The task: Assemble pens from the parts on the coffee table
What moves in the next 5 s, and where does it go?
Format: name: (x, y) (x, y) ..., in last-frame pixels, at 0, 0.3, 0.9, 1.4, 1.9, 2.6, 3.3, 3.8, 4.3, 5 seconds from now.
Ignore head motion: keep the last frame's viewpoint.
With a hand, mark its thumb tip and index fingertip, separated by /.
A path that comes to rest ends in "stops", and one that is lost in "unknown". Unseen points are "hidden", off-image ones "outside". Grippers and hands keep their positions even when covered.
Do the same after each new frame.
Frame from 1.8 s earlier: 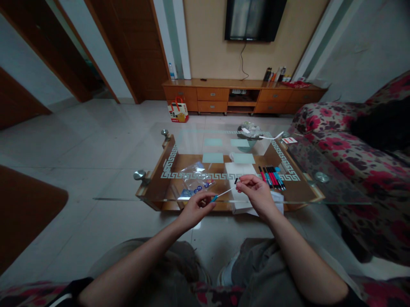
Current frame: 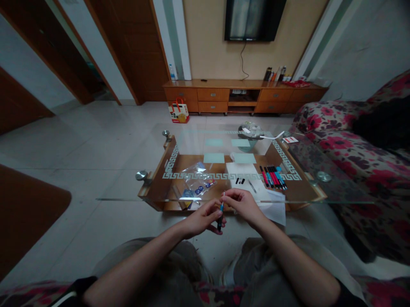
white ink refill: (223, 200) (223, 199) (222, 200) (218, 197) (213, 192) (213, 192) (214, 191) (214, 192) (222, 199) (224, 201)
left hand: (222, 213)/(224, 209) (222, 211)/(223, 207) (224, 217)/(221, 200) (223, 212)/(219, 199) (219, 206)/(214, 197) (219, 204)/(215, 198) (219, 204)/(215, 198) (219, 204)/(215, 198) (224, 213)/(223, 205) (224, 215)/(225, 205)
right hand: (223, 198)/(223, 197) (223, 198)/(224, 199) (220, 203)/(221, 206) (224, 198)/(225, 201) (248, 182)/(245, 177) (247, 186)/(245, 177) (246, 179)/(245, 178) (254, 172)/(254, 172) (235, 188)/(231, 187) (232, 191)/(228, 190)

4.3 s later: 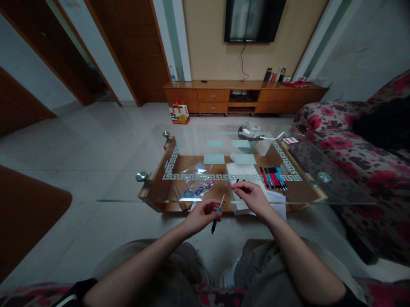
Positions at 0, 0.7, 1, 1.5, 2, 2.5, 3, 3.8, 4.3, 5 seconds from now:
black pen front section: (237, 180) (237, 180) (237, 180) (237, 180) (237, 180) (237, 180) (237, 182) (232, 188) (230, 189) (225, 198)
right hand: (235, 189)/(231, 188) (232, 193)/(228, 192) (231, 194)/(228, 190) (227, 199)/(224, 193) (233, 191)/(232, 185) (239, 189)/(236, 178) (236, 191)/(234, 180) (237, 183)/(236, 180) (235, 185)/(234, 182) (229, 193)/(228, 190)

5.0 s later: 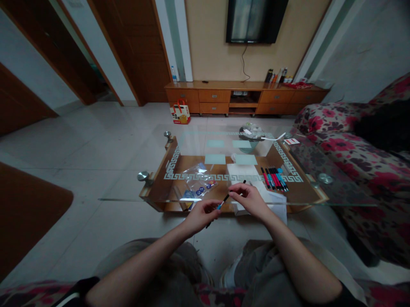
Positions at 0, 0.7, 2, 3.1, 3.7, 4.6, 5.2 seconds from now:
blue pen barrel: (215, 212) (216, 210) (214, 211) (216, 205) (225, 212) (219, 211) (213, 205)
black pen front section: (226, 198) (224, 203) (225, 209) (230, 201) (231, 196) (225, 203) (218, 194)
left hand: (223, 212)/(224, 204) (222, 211)/(222, 207) (221, 213)/(221, 207) (219, 207)/(220, 205) (225, 233)/(229, 212) (222, 215)/(225, 210) (217, 208)/(217, 207)
right hand: (230, 193)/(229, 190) (227, 201)/(227, 200) (226, 205)/(230, 212) (229, 201)/(231, 205) (229, 194)/(233, 201) (225, 204)/(224, 207) (242, 192)/(242, 178)

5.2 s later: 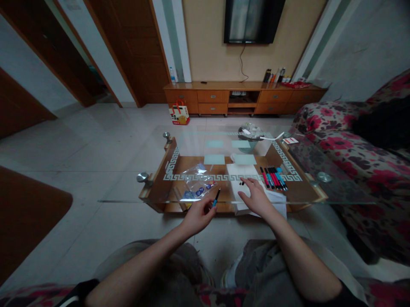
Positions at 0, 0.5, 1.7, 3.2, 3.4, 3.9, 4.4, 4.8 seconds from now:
black pen grip sleeve: (243, 182) (243, 182) (227, 194) (221, 206) (217, 200) stops
small pen tip cone: (240, 183) (240, 183) (240, 183) (240, 183) (239, 184) (236, 186) (233, 188) (228, 193)
left hand: (217, 208)/(217, 207) (218, 208)/(218, 207) (218, 209)/(220, 206) (223, 215)/(226, 201) (218, 204)/(221, 201) (217, 205)/(220, 208) (215, 205)/(218, 203) (216, 206)/(220, 203)
right hand: (242, 192)/(242, 178) (242, 192)/(242, 179) (232, 192)/(232, 188) (223, 208)/(223, 205) (229, 197)/(230, 192) (237, 196)/(237, 183) (238, 191)/(234, 189) (231, 195)/(229, 193)

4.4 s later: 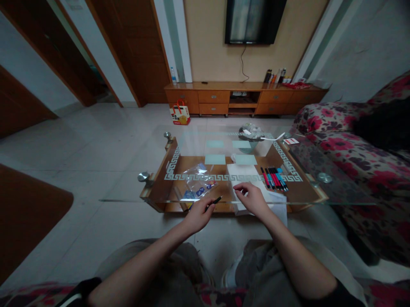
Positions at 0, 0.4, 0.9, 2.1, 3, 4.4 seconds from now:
blue pen barrel: (209, 206) (209, 206) (209, 206) (211, 210) (211, 207) (226, 209)
black pen grip sleeve: (217, 200) (220, 200) (220, 200) (221, 205) (220, 203) (231, 195)
small pen tip cone: (234, 188) (229, 193) (227, 198) (225, 203) (226, 202) (233, 189)
left hand: (215, 205)/(219, 203) (216, 206)/(220, 203) (217, 206)/(221, 202) (218, 210)/(225, 202) (217, 208)/(223, 203) (221, 226)/(227, 210)
right hand: (238, 191)/(234, 189) (231, 195)/(229, 193) (228, 197)/(228, 195) (226, 201)/(228, 209) (226, 201)/(228, 204) (235, 187)/(234, 195)

